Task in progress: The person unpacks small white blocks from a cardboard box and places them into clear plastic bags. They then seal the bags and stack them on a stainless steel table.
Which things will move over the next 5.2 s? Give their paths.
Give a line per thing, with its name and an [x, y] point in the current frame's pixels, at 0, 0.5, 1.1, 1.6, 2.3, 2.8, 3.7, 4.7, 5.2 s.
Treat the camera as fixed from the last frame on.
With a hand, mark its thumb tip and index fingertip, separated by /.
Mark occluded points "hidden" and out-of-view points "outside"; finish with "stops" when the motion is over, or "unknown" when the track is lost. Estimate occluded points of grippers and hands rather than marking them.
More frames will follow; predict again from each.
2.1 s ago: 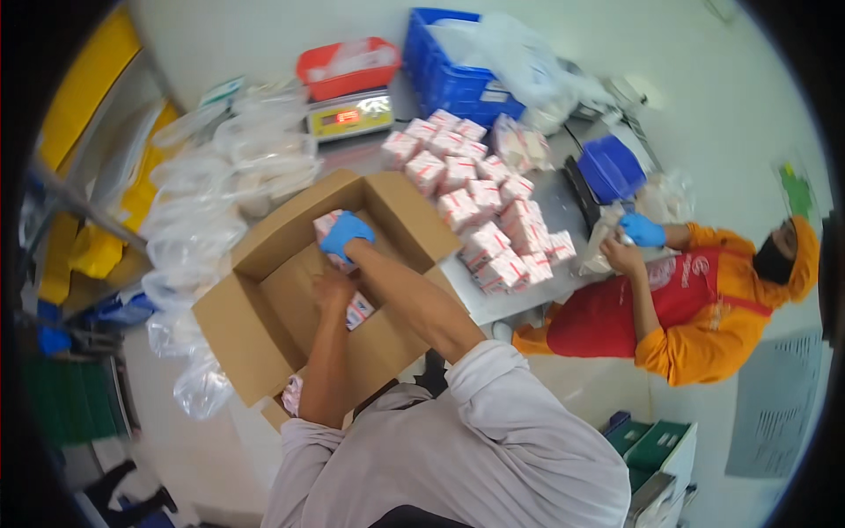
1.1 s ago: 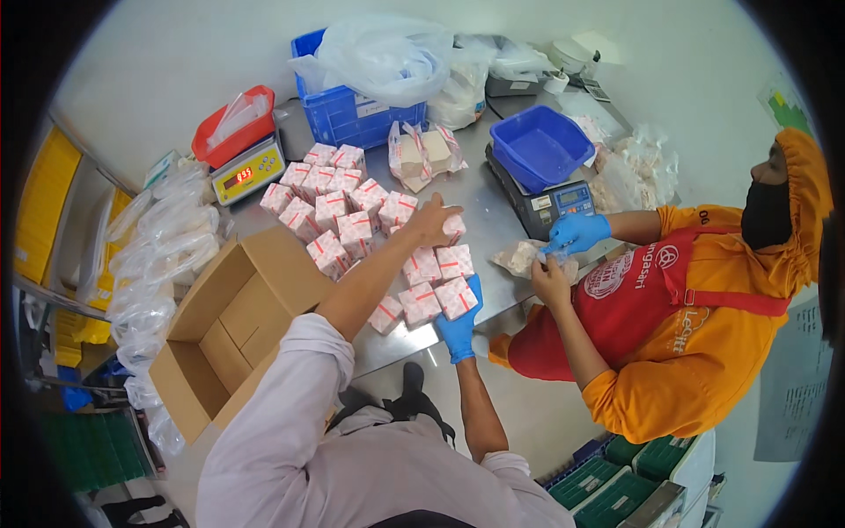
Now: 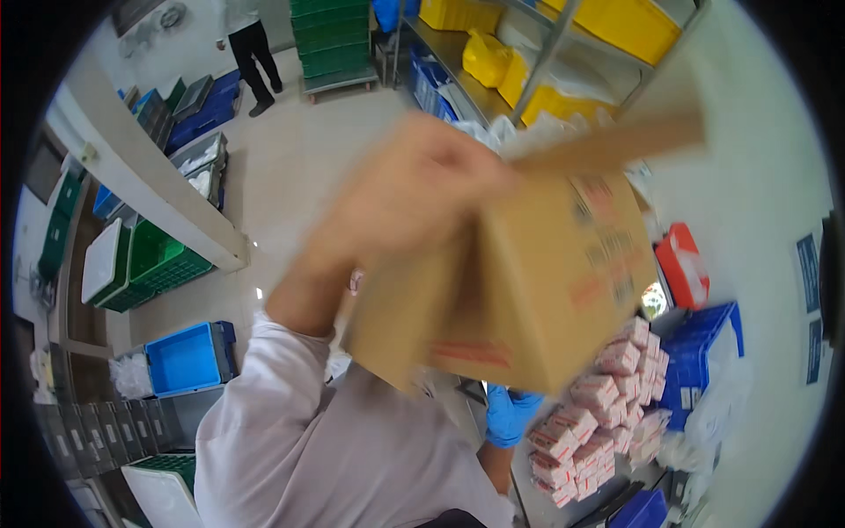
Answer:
brown cardboard box: [528, 264] [296, 168] [423, 169] hidden hidden hidden hidden hidden hidden
block in red-and-white wrapper: hidden hidden hidden hidden [568, 469] [528, 451] [559, 396] [542, 314] [537, 323]
block in red-and-white wrapper: [572, 490] [572, 490] [572, 490] [572, 490] [572, 490] [541, 472] [568, 424] [566, 393] [566, 393]
block in red-and-white wrapper: [611, 468] [611, 468] [611, 468] [611, 468] [611, 468] [596, 446] [614, 401] hidden hidden
pile of red-and-white wrapped blocks: [601, 416] [601, 416] [601, 416] [601, 416] [601, 416] [601, 401] [617, 369] stops
left hand: [477, 188]/[478, 195] [289, 102]/[288, 115] [434, 135]/[437, 142] [421, 286]/[428, 272] [537, 454]/[542, 451] [517, 444]/[548, 395] [529, 398]/[549, 376] [538, 320]/[543, 305] [546, 317]/[547, 312]
right hand: [502, 377]/[522, 352] [449, 245]/[459, 232] [446, 261]/[465, 250] [482, 266]/[499, 260] [605, 517]/[615, 501] [608, 436]/[609, 424] [577, 436]/[581, 428] [529, 330]/[564, 323] [542, 332]/[549, 328]

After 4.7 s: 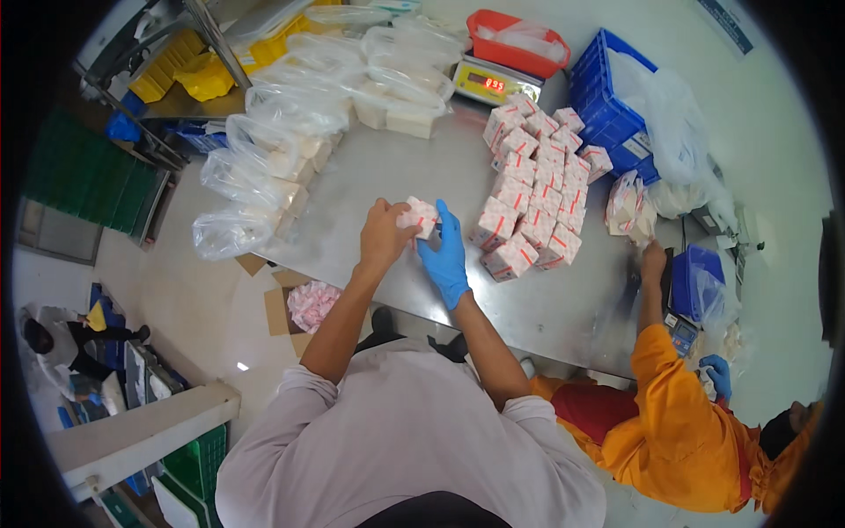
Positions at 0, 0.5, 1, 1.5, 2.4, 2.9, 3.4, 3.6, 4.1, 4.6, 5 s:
block in red-and-white wrapper: [419, 218] [421, 230] [416, 240] [409, 243] [424, 256] [429, 234] [418, 232] [419, 232] [413, 231] [410, 218] [410, 227]
left hand: [418, 229]/[408, 213] [419, 221]/[416, 215] [411, 273]/[408, 275] [397, 277]/[395, 277] [399, 260]/[421, 230] [417, 254]/[417, 220] [387, 269]/[389, 264] [378, 270]/[376, 270] [391, 267]/[383, 267] [400, 248]/[396, 240] [368, 250]/[366, 251]
right hand: [420, 244]/[443, 206] [432, 233]/[435, 223] [422, 279]/[424, 272] [408, 283]/[416, 276] [446, 281]/[446, 276] [444, 271]/[451, 262] [417, 258]/[427, 253] [425, 261]/[431, 258] [402, 280]/[407, 280] [415, 253]/[412, 259] [430, 273]/[424, 275]

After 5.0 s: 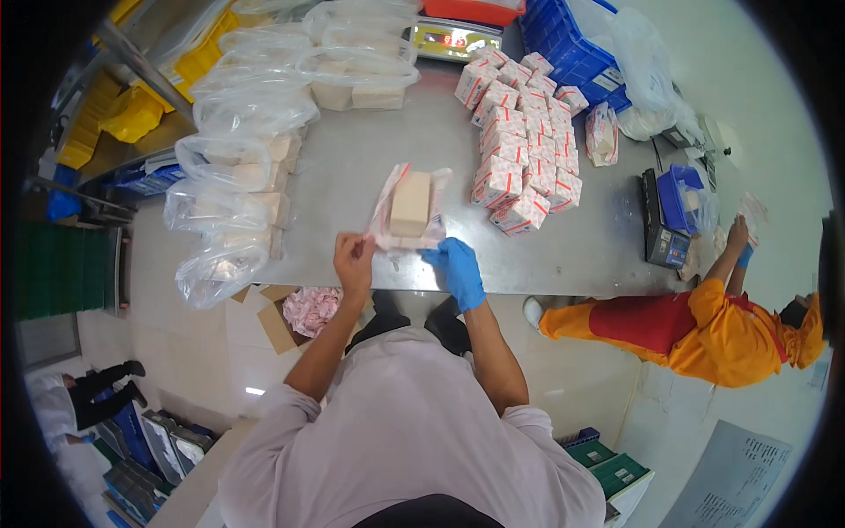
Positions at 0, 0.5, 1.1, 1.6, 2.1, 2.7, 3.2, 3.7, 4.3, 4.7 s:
block in red-and-white wrapper: [411, 205] [389, 239] [391, 231] [471, 269] [596, 199] [604, 183] stops
block in red-and-white wrapper: [520, 211] [520, 211] [520, 211] [520, 211] [520, 211] [522, 213] [451, 225] [440, 214] [433, 230] [441, 196]
left hand: [373, 240]/[371, 242] [350, 262]/[334, 242] [352, 191]/[359, 197] [444, 266]/[453, 269] [593, 198]/[590, 199] [523, 234]/[515, 199] [452, 250]/[447, 219] [435, 230]/[438, 203] [429, 257]/[423, 265] [426, 226]/[422, 228]
right hand: [442, 245]/[437, 249] [452, 274]/[464, 261] [435, 212]/[429, 217] [492, 274]/[497, 255] [605, 206]/[607, 195] [525, 252]/[538, 238] [466, 245]/[475, 227] [454, 219]/[456, 208] [454, 266]/[447, 257] [440, 232]/[437, 239]

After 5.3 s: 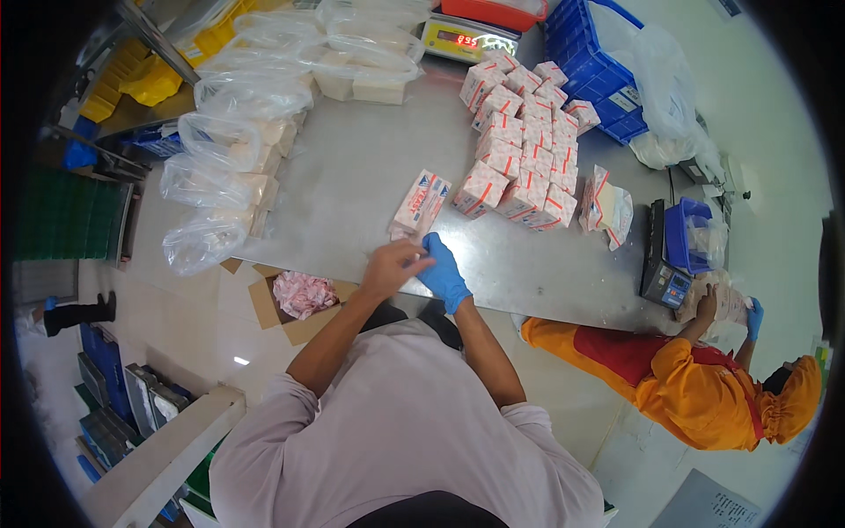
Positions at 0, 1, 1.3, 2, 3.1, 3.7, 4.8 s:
block in red-and-white wrapper: [420, 206] [419, 212] [392, 184] [395, 180] [394, 167] [400, 162] [406, 193]
left hand: [420, 250]/[413, 245] [402, 224]/[405, 192] [388, 235]/[381, 216] [389, 218]/[387, 228] [386, 215]/[383, 205] [388, 209]/[386, 199] [365, 210]/[363, 201]
right hand: [413, 250]/[420, 249] [447, 233]/[446, 232] [435, 218]/[436, 215] [409, 230]/[407, 223] [396, 211]/[396, 219] [393, 199]/[399, 209] [415, 237]/[408, 243]

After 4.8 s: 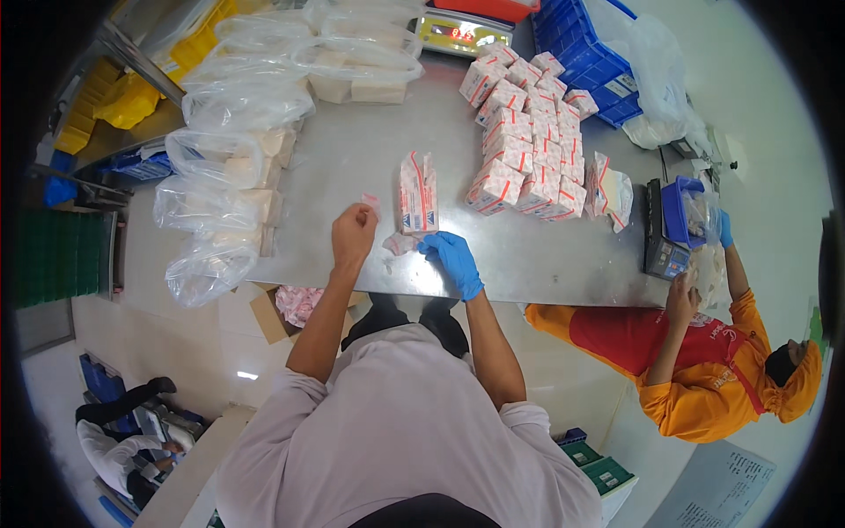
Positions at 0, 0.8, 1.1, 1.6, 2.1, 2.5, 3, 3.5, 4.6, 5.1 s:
block in red-and-white wrapper: [607, 191] [607, 191] [607, 191] [607, 191] [607, 191] [607, 191] [607, 191] [596, 183] [609, 149] [609, 149]
block in red-and-white wrapper: [417, 195] [427, 222] [422, 226] [422, 223] [444, 248] [578, 270] [638, 221] [618, 179] [628, 154] [628, 154]
block in red-and-white wrapper: [580, 104] [580, 104] [580, 104] [580, 104] [580, 104] [580, 104] [580, 104] [580, 104] [592, 221] [591, 247]
small torn wrapper scrap: [370, 203] [363, 195] [363, 195] [363, 195] [363, 195] [363, 195] [363, 195] [363, 195] [363, 195] [344, 228]
left hand: [378, 217]/[374, 207] [347, 232]/[354, 227] [372, 210]/[363, 190] [371, 210]/[365, 215] [412, 238]/[422, 238] [561, 254]/[556, 256] [635, 214]/[623, 206] [592, 159]/[583, 162] [603, 221]/[600, 211] [346, 240]/[347, 233]
right hand: [430, 238]/[423, 245] [466, 250]/[453, 255] [439, 204]/[455, 196] [446, 167]/[449, 173] [471, 235]/[463, 237] [593, 272]/[582, 270] [639, 221]/[625, 229] [627, 169]/[614, 180] [564, 244]/[562, 239] [619, 258]/[606, 240]

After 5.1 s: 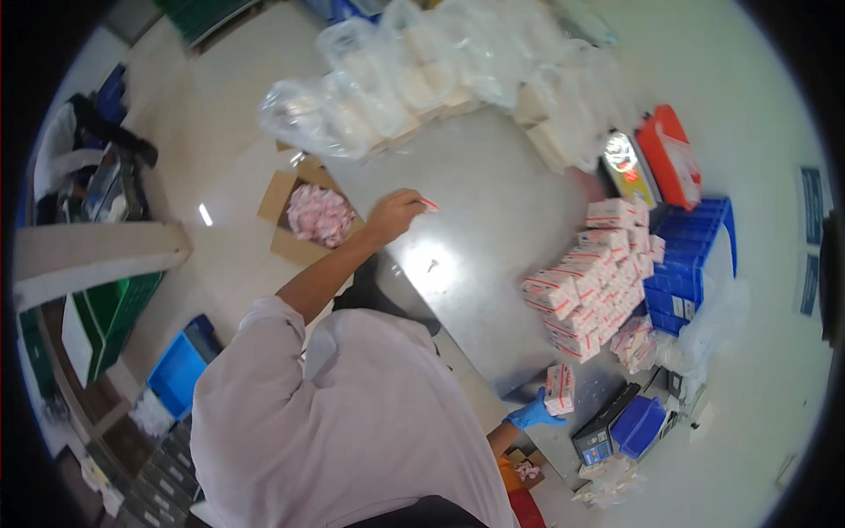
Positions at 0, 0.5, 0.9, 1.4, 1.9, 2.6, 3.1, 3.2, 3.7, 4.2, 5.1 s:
block in red-and-white wrapper: [560, 389] [565, 381] [540, 369] [537, 361] [536, 367] [574, 393] [578, 398] [583, 403] [567, 387] [563, 391] [561, 397]
left hand: [419, 214]/[426, 210] [309, 249]/[319, 237] [482, 334]/[484, 324] [529, 356]/[533, 349] [532, 356]/[530, 353] [541, 386]/[543, 385] [549, 395]/[552, 389] [560, 399]/[564, 392] [547, 371]/[542, 364] [554, 391]/[571, 383] [531, 398]/[529, 388]
right hand: [568, 414]/[570, 394] [561, 379]/[591, 395] [520, 364]/[559, 374] [510, 356]/[552, 347] [533, 370]/[539, 362] [542, 394]/[541, 392] [554, 400]/[548, 393] [563, 404]/[557, 396] [535, 388]/[533, 380] [516, 376]/[517, 372] [531, 395]/[521, 394]

